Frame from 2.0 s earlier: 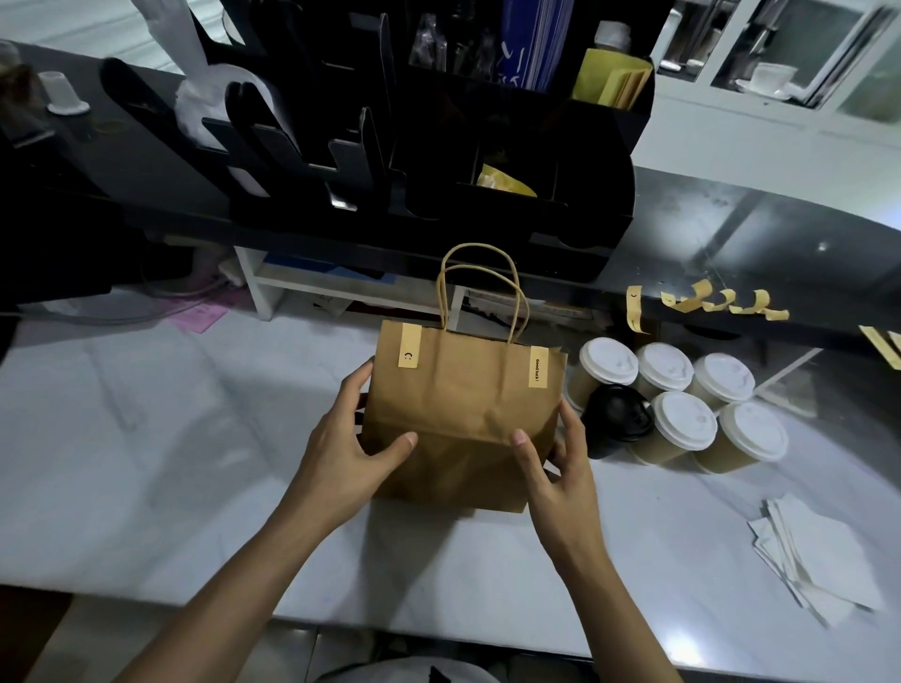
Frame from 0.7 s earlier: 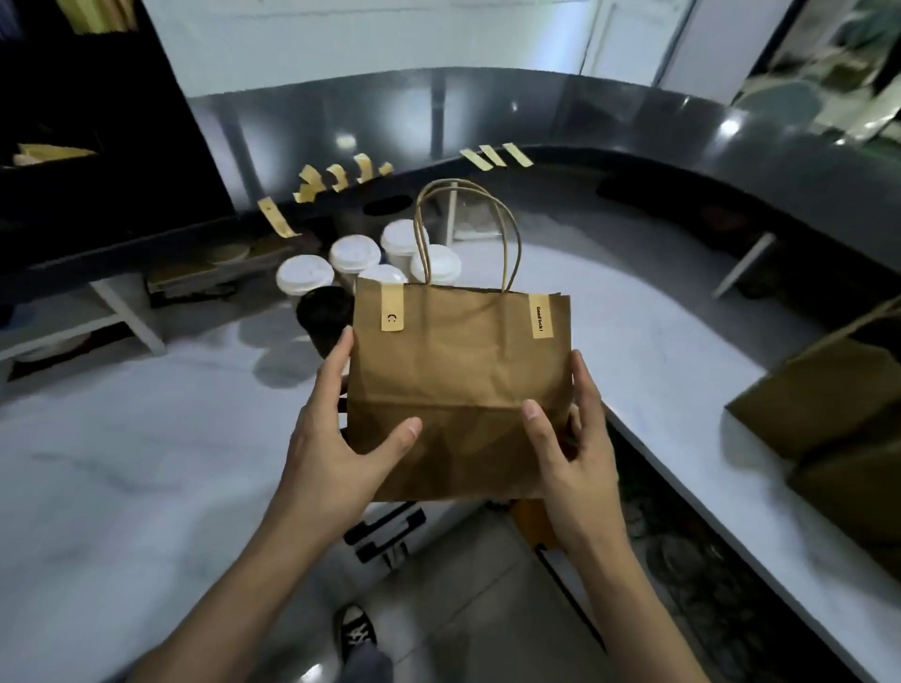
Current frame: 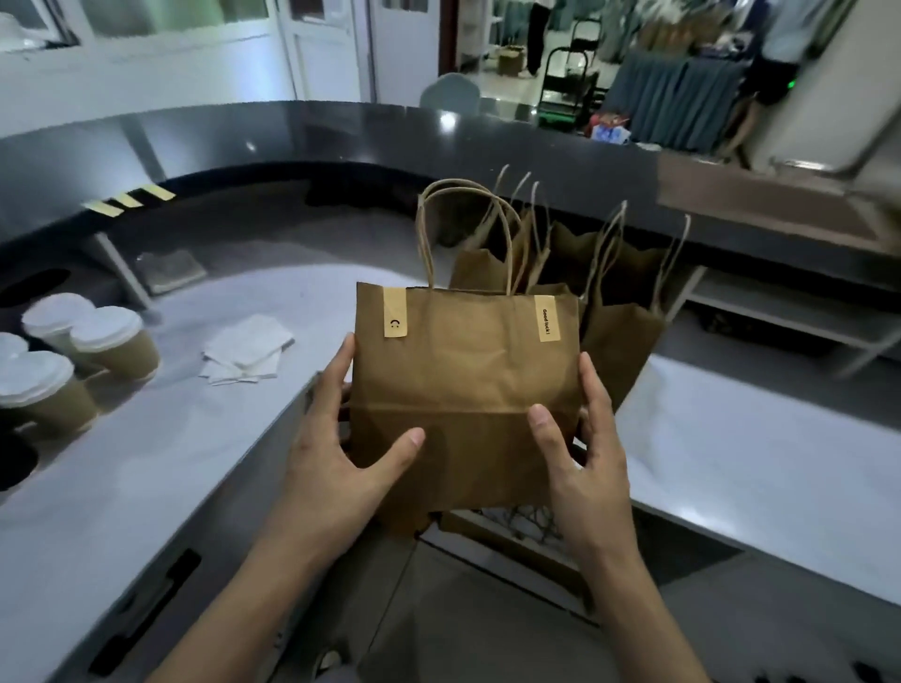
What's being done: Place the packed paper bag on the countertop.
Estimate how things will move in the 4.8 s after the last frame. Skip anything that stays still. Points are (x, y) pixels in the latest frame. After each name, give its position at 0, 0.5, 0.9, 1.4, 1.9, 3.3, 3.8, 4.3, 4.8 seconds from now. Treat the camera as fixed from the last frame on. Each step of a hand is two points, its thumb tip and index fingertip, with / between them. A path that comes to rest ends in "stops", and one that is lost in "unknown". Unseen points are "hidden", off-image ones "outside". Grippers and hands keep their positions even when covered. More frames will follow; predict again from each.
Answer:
sealed brown paper bag with stickers: (466, 397) (658, 425) (762, 423) (818, 405) (842, 348) (872, 231) outside (893, 210) (885, 207)
left hand: (424, 434)/(344, 337) (663, 440)/(628, 319) (763, 387)/(751, 286) (812, 345)/(811, 258) (875, 289)/(865, 208) outside outside outside outside
right hand: (540, 407)/(589, 352) (801, 453)/(881, 421) outside outside outside outside outside outside outside

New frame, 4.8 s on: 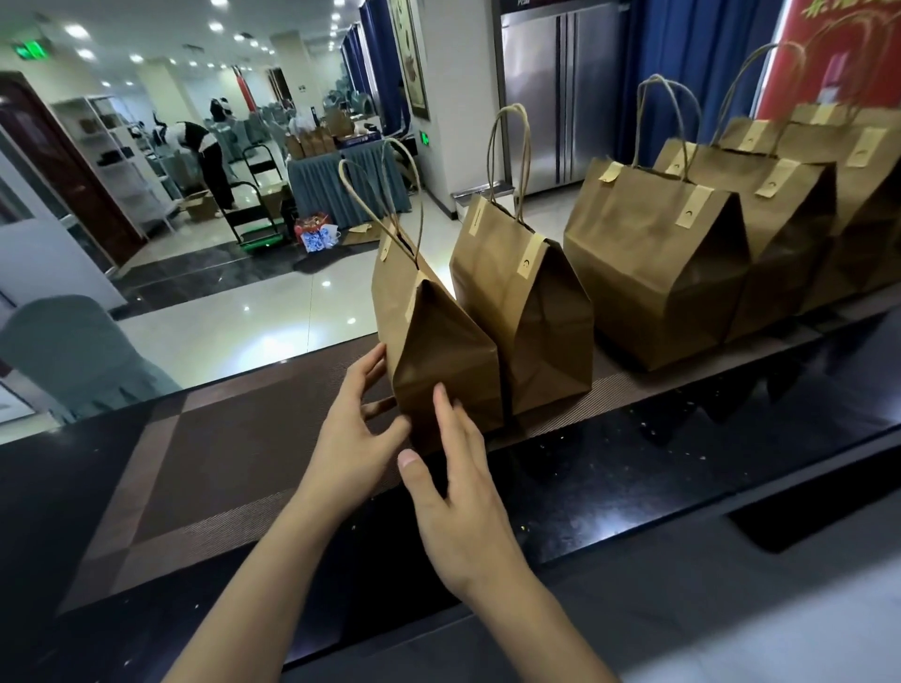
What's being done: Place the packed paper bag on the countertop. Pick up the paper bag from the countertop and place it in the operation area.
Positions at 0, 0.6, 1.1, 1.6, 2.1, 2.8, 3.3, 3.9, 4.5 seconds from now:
left hand: (413, 417)/(388, 346) (415, 474)/(371, 400) outside/(235, 589) outside outside outside unknown
right hand: (406, 451)/(443, 379) (412, 485)/(437, 413) (312, 619)/(329, 524) outside outside outside outside outside outside

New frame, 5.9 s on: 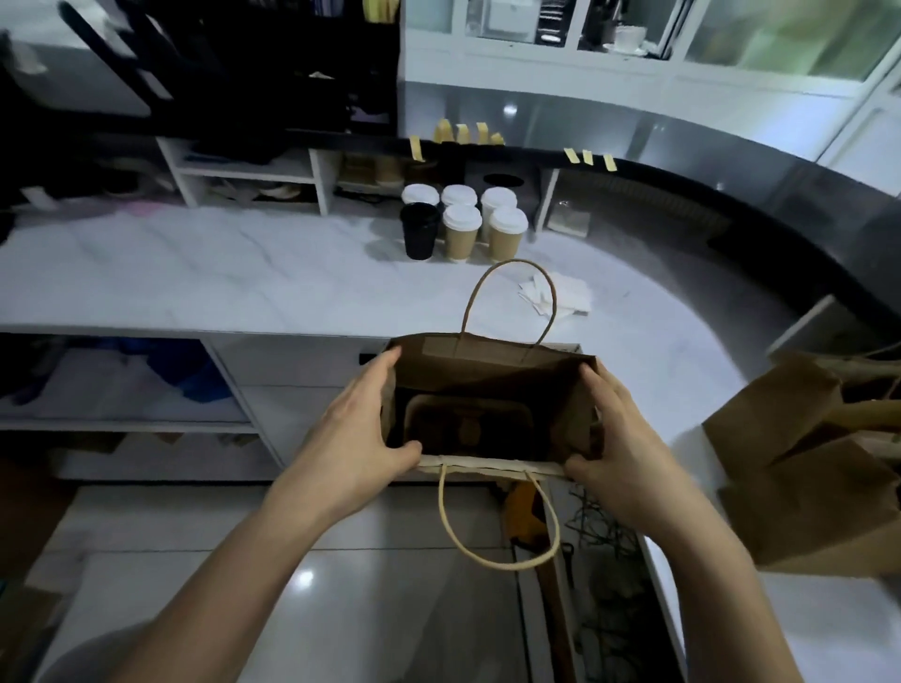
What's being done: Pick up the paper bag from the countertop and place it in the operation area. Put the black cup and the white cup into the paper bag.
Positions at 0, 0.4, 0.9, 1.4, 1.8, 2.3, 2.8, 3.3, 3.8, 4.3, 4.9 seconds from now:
open brown paper bag: (490, 406) (391, 358) (370, 273) (357, 234) (328, 203) (289, 168) (284, 162) (298, 169) (305, 172) stops
black lidded cup: (420, 230) (420, 230) (420, 230) (420, 230) (420, 230) (420, 230) (420, 230) (420, 230) (417, 228) (413, 223) (394, 136)
left hand: (416, 441)/(394, 336) (340, 406)/(308, 312) (329, 322)/(294, 249) (322, 276)/(287, 215) (296, 242)/(264, 183) (263, 204)/(243, 151) (264, 197)/(246, 153) (275, 197)/(254, 155) stops
right hand: (565, 461)/(575, 362) (480, 404)/(480, 314) (441, 313)/(438, 248) (419, 270)/(411, 215) (390, 240)/(385, 191) (351, 212)/(354, 168) (340, 190)/(346, 159) (376, 171)/(382, 165) (401, 212)/(428, 198) (395, 216)/(423, 195) (369, 133)/(397, 102)

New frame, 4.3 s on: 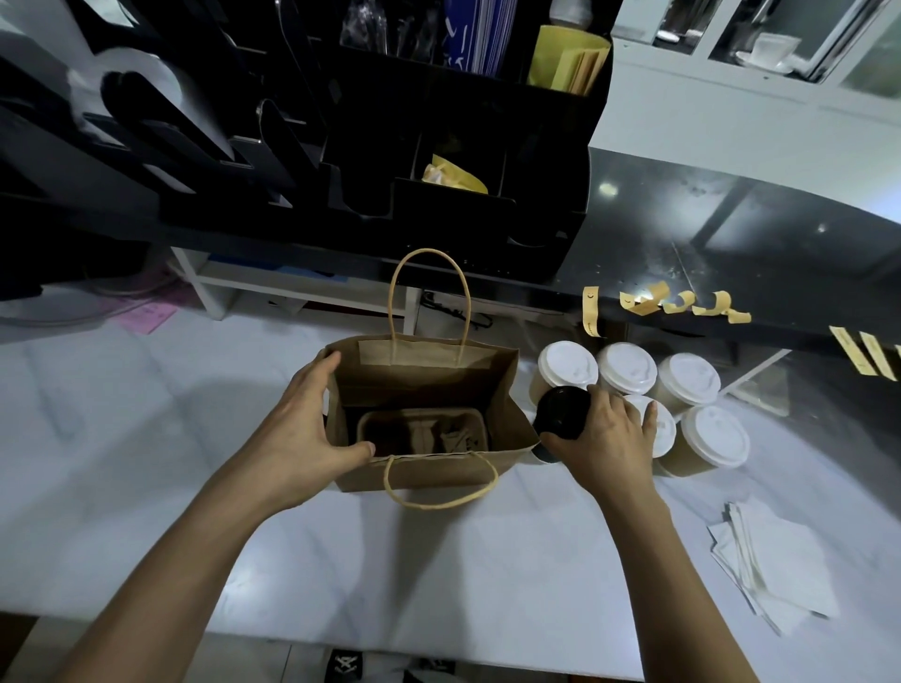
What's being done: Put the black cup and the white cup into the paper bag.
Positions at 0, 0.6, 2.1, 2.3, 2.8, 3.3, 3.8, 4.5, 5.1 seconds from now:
black lidded cup: (560, 420) (597, 347) (380, 411) (380, 416) (377, 419) (378, 419) (381, 412) stops
right hand: (545, 432)/(592, 392) (568, 366)/(626, 300) (397, 445)/(364, 373) (393, 447)/(361, 381) (393, 443)/(360, 389) (390, 452)/(361, 387) (406, 403)/(393, 362) (514, 345)/(503, 329) (543, 361)/(543, 346)

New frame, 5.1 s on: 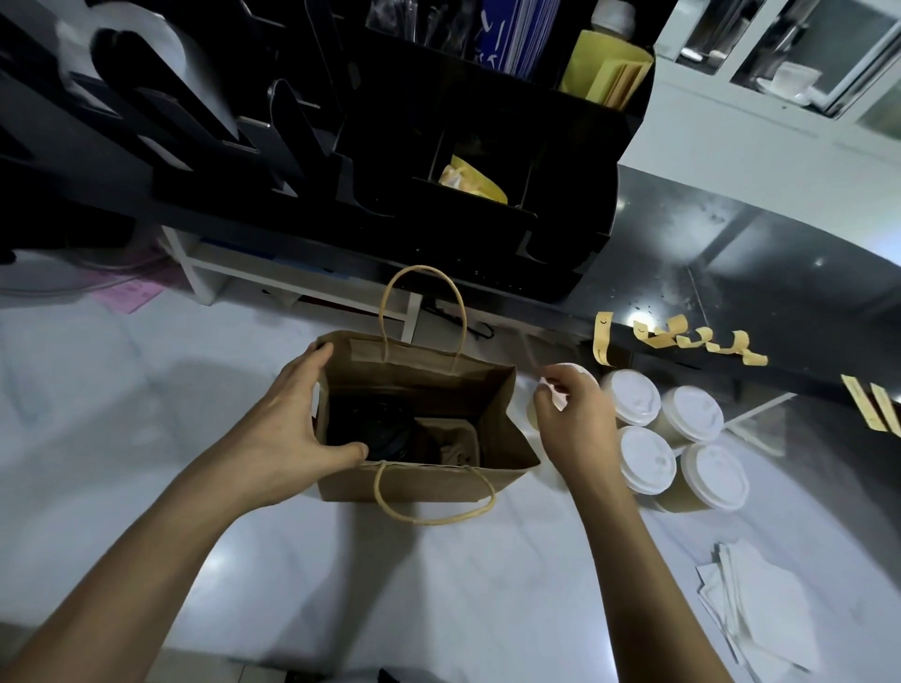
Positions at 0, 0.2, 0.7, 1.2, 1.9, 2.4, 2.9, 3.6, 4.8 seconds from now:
brown paper cup with white lid: (560, 390) (562, 389) (554, 396) (538, 417) (584, 372) (497, 376) (462, 416) (448, 422) (448, 435)
left hand: (365, 447)/(330, 337) (367, 448)/(332, 336) (365, 448)/(332, 337) (365, 450)/(331, 338) (364, 451)/(329, 340) (364, 455)/(332, 339) (368, 460)/(336, 341) (373, 466)/(341, 344) (373, 469)/(342, 348)
right hand: (548, 386)/(548, 370) (549, 393)/(574, 371) (535, 399)/(578, 382) (521, 432)/(566, 392) (553, 382)/(624, 324) (478, 418)/(523, 310) (452, 458)/(464, 358) (443, 451)/(453, 375) (461, 436)/(448, 386)

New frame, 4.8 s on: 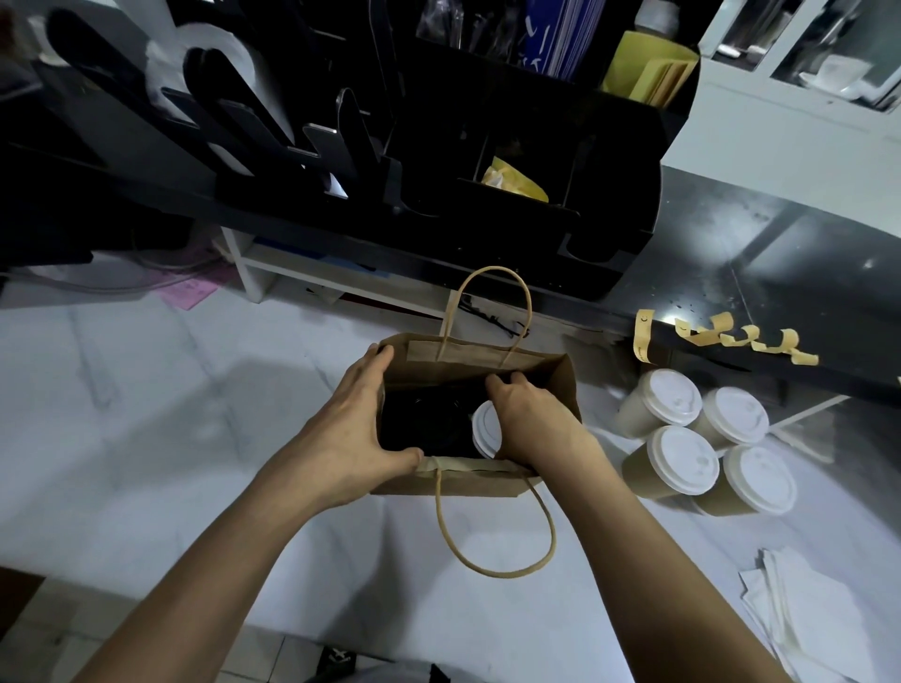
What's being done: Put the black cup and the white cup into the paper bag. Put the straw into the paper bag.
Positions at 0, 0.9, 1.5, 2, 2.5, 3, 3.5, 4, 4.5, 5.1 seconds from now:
brown paper cup with white lid: (489, 428) (496, 411) (496, 411) (496, 411) (496, 411) hidden hidden hidden hidden hidden
straws in clear wrappers: hidden hidden hidden hidden hidden hidden hidden hidden (517, 6) outside
left hand: (421, 456)/(391, 340) (416, 435)/(381, 340) (406, 389)/(393, 326) (427, 321)/(431, 268) (488, 153)/(508, 102) (510, 75)/(534, 19) (494, 55)/(506, 8) (476, 73)/(489, 37) (483, 61)/(497, 30) (520, 10)/(538, 3)
right hand: (501, 429)/(488, 380) (503, 396)/(502, 374) (544, 386)/(543, 364) (569, 312)/(564, 285) (582, 164)/(575, 133) (556, 31)/(547, 14) (502, 4)/outside (495, 25)/(489, 15) outside outside

